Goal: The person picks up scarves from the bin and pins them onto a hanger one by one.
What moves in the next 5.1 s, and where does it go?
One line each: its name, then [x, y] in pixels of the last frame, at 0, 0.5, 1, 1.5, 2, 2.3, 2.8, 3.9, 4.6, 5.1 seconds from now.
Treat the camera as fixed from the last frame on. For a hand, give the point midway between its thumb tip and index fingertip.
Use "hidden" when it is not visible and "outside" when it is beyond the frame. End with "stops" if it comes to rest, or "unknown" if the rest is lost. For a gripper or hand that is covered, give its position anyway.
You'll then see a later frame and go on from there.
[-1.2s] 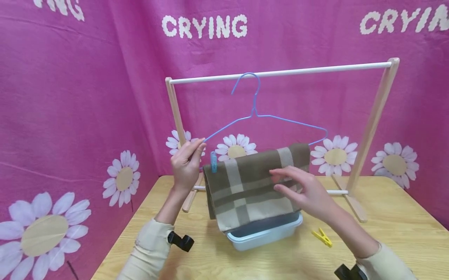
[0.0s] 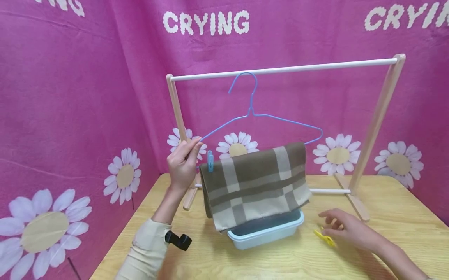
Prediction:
blue wire hanger: [251, 116] [252, 117] [253, 117] [254, 118] [256, 119] [257, 119] [257, 120] [266, 117] [261, 114] [264, 120]
yellow clothespin: [326, 238] [323, 234] [325, 221] [322, 184] [318, 160] [314, 152] [305, 144] [300, 145] [311, 141] [308, 145]
right hand: [318, 219] [320, 228] [322, 217] [317, 184] [314, 161] [310, 150] [304, 141] [301, 140] [313, 134] [309, 140]

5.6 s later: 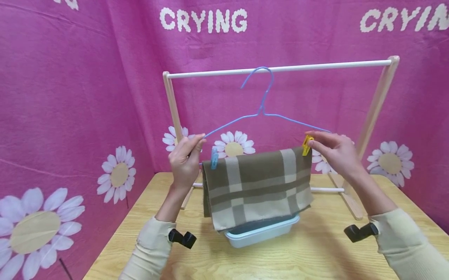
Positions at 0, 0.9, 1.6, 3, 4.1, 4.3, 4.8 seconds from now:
blue wire hanger: [261, 114] [258, 122] [259, 124] [274, 116] [298, 96] [301, 94] [313, 90]
brown plaid scarf: [257, 188] [256, 192] [260, 192] [274, 182] [294, 167] [298, 163] [309, 157]
yellow clothespin: [307, 145] [307, 156] [313, 155] [330, 152] [350, 139] [354, 136] [361, 131]
blue clothespin: [215, 159] [211, 161] [212, 160] [225, 147] [248, 125] [252, 121] [267, 116]
left hand: [209, 138] [207, 141] [202, 143] [194, 170] stops
right hand: [305, 139] [312, 147] [323, 151] [343, 149] [367, 136] [370, 134] [375, 131]

